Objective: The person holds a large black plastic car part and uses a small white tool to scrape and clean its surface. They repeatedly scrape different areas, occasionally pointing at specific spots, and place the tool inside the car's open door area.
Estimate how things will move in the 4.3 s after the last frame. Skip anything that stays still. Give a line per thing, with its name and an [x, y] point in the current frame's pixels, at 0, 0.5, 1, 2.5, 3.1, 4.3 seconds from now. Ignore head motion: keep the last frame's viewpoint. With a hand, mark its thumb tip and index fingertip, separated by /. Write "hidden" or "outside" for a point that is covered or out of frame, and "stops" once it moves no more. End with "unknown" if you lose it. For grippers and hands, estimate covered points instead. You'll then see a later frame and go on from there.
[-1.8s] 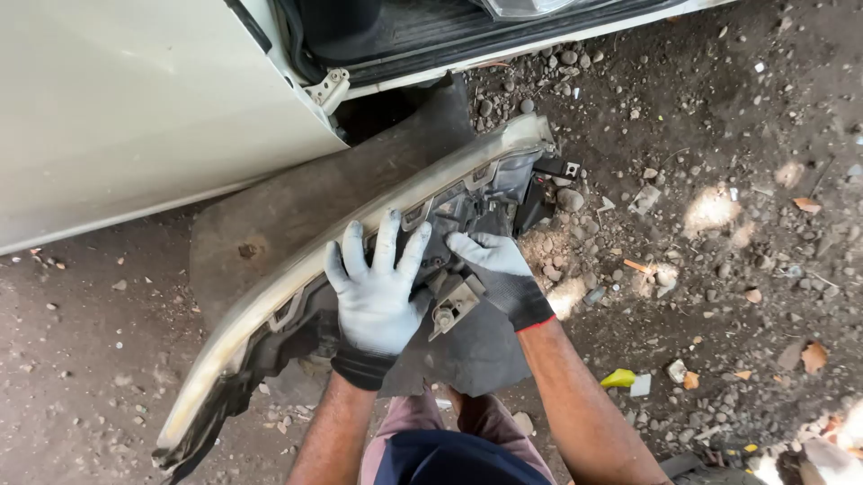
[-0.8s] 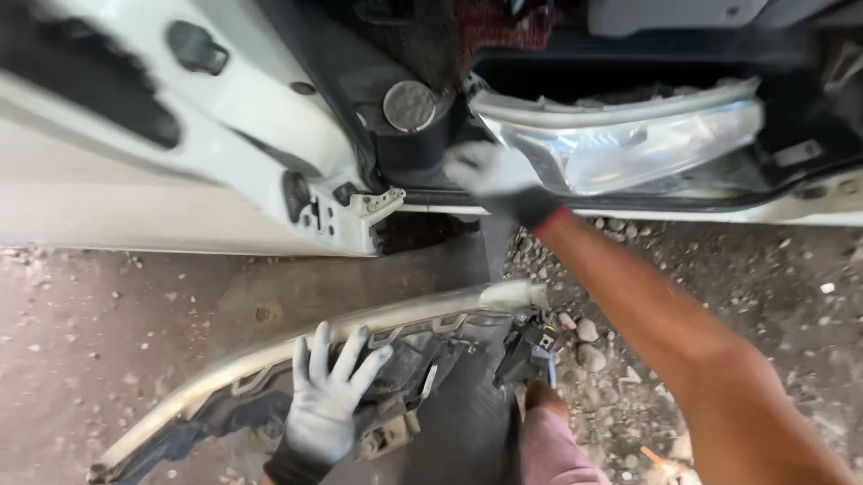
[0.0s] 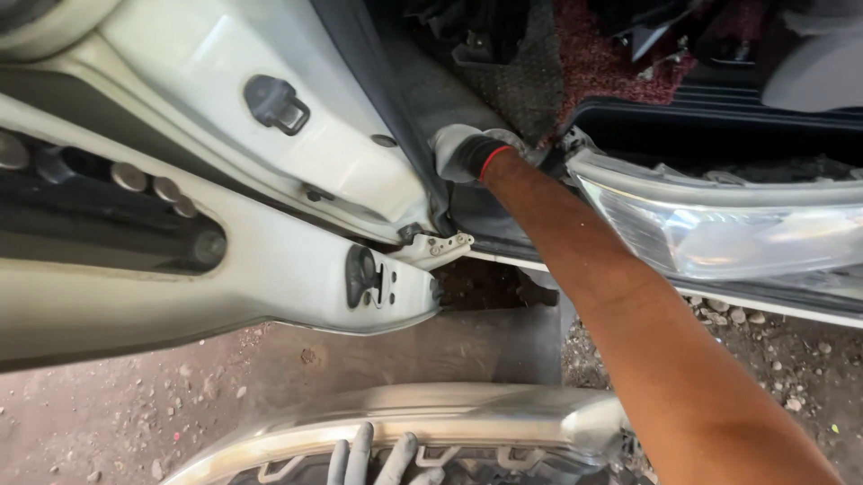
large black plastic headlight assembly: [431, 458] [419, 468] [430, 472] outside outside outside
small white bottle with thin nozzle: hidden [452, 152] [749, 423] hidden outside outside
left hand: [438, 468]/[430, 448] [429, 471]/[425, 448] outside/[468, 430] [361, 451]/[452, 421] [400, 452]/[457, 425] [431, 450]/[457, 414]
right hand: [447, 158]/[430, 146] [452, 150]/[449, 144] [796, 411]/[777, 372] outside/[485, 473] outside/[568, 478] outside

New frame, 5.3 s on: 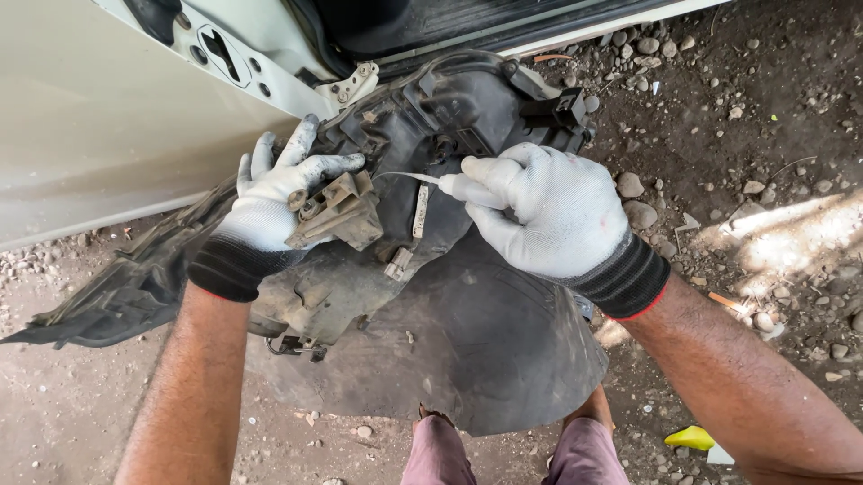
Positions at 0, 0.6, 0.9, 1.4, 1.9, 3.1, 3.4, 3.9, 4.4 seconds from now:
small white bottle with thin nozzle: [467, 190] [465, 187] [462, 187] [460, 185] [465, 180] [474, 165] [475, 164] [474, 158] [458, 200]
left hand: [345, 220]/[358, 169] [341, 232]/[354, 171] [339, 227]/[353, 171] [339, 224]/[354, 170] [331, 214]/[348, 178] [327, 209]/[349, 182] [326, 208]/[351, 183] [323, 216]/[348, 186] [321, 215]/[350, 178]
right hand: [468, 203]/[465, 173] [468, 200]/[460, 180] [465, 199]/[456, 172] [465, 200]/[453, 171] [469, 194]/[457, 165] [474, 180]/[466, 160] [475, 178]/[460, 159] [472, 169]/[465, 152] [462, 215]/[453, 189]

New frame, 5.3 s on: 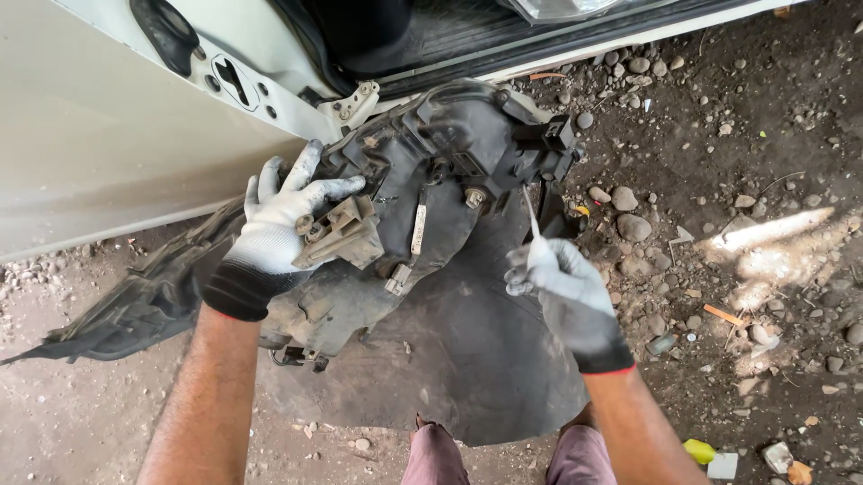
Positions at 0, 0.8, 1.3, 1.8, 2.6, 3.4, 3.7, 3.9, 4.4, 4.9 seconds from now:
small white bottle with thin nozzle: [542, 256] [469, 361] [478, 333] [488, 302] [483, 175] [483, 176] [482, 179] [481, 182] [477, 200] [472, 218]
left hand: [342, 233]/[359, 191] [345, 236]/[367, 191] [353, 244]/[364, 194] [335, 247]/[370, 193] [328, 244]/[377, 193] [318, 246]/[377, 196] [320, 246]/[378, 197] [342, 258]/[377, 196] [344, 268]/[376, 198] [321, 248]/[376, 197]
right hand: [541, 275]/[532, 255] [459, 341]/[455, 326] [461, 342]/[453, 321] [477, 309]/[479, 309] [485, 187]/[485, 173] [482, 184]/[479, 170] [481, 187]/[478, 174] [479, 191]/[478, 177] [473, 208]/[475, 198] [469, 228]/[464, 211]

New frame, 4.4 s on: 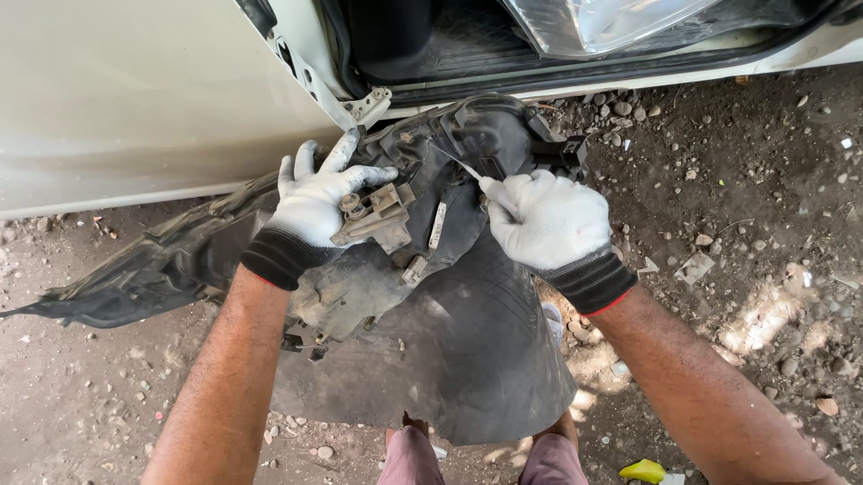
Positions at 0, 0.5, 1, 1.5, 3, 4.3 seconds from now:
small white bottle with thin nozzle: [496, 193] [490, 210] [501, 201] [504, 180] [625, 240] [545, 278]
left hand: [352, 248]/[392, 183] [332, 226]/[393, 181] [318, 218]/[391, 182] [310, 213]/[390, 181] [333, 224]/[407, 202] [376, 229]/[424, 199]
right hand: [493, 200]/[494, 191] [487, 218]/[482, 203] [494, 205]/[497, 204] [501, 190]/[509, 182] [611, 238]/[612, 222] [504, 287]/[506, 272]

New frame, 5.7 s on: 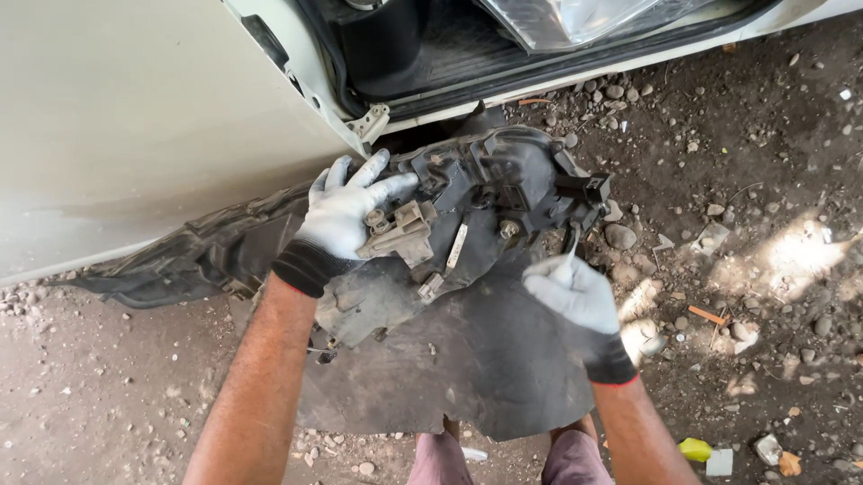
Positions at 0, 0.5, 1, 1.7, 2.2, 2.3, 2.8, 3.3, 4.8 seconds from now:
large black plastic headlight assembly: [371, 267] [376, 272] [369, 269] [407, 299] [409, 308] [413, 304] [413, 299] [419, 299] [404, 288]
small white bottle with thin nozzle: [564, 272] [447, 330] [429, 337] [469, 375] [515, 333] [518, 320] [530, 301] [516, 237] [429, 165]
left hand: [347, 230]/[411, 184] [354, 227]/[371, 145] [395, 255]/[377, 151] [399, 276]/[379, 208] [390, 276]/[397, 248] [397, 268]/[397, 247] [401, 263]/[402, 244] [415, 258]/[420, 234] [382, 197]/[397, 195]
right hand: [535, 284]/[534, 275] [435, 327]/[432, 323] [429, 326]/[423, 320] [458, 382]/[457, 377] [485, 338]/[488, 312] [489, 328]/[492, 301] [506, 314]/[498, 289] [493, 256]/[484, 231] [411, 192]/[417, 181]

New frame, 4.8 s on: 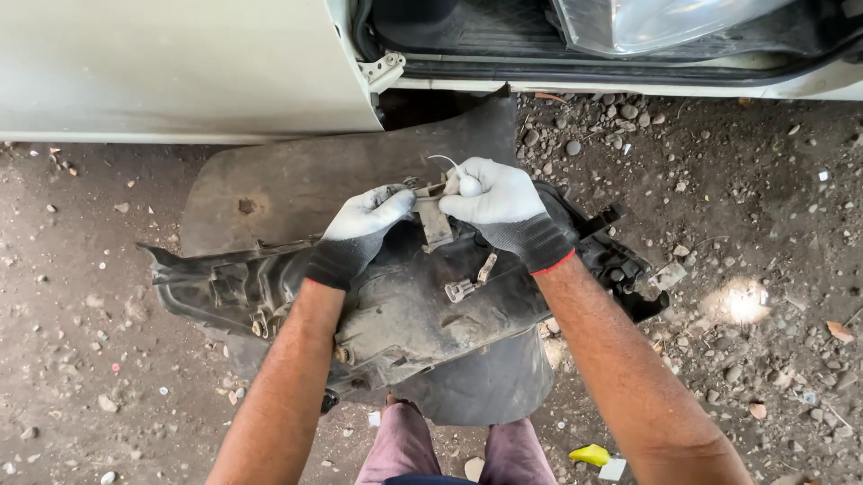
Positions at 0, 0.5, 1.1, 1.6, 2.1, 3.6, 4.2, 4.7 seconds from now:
large black plastic headlight assembly: [411, 290] [413, 290] [410, 289] [410, 288] [412, 285] [400, 289] [394, 295] [389, 297]
small white bottle with thin nozzle: [468, 185] [472, 186] [487, 216] [484, 213] [494, 206] [564, 251] [539, 286] [524, 294]
left hand: [409, 195]/[419, 193] [413, 208]/[417, 192] [422, 212]/[416, 194] [422, 211]/[423, 194] [420, 217]/[416, 191] stops
right hand: [444, 205]/[452, 196] [449, 202]/[456, 196] [469, 236]/[481, 233] [468, 233]/[481, 229] [476, 228]/[490, 225] [544, 269]/[539, 226] [531, 302]/[528, 270] [520, 310]/[522, 272]

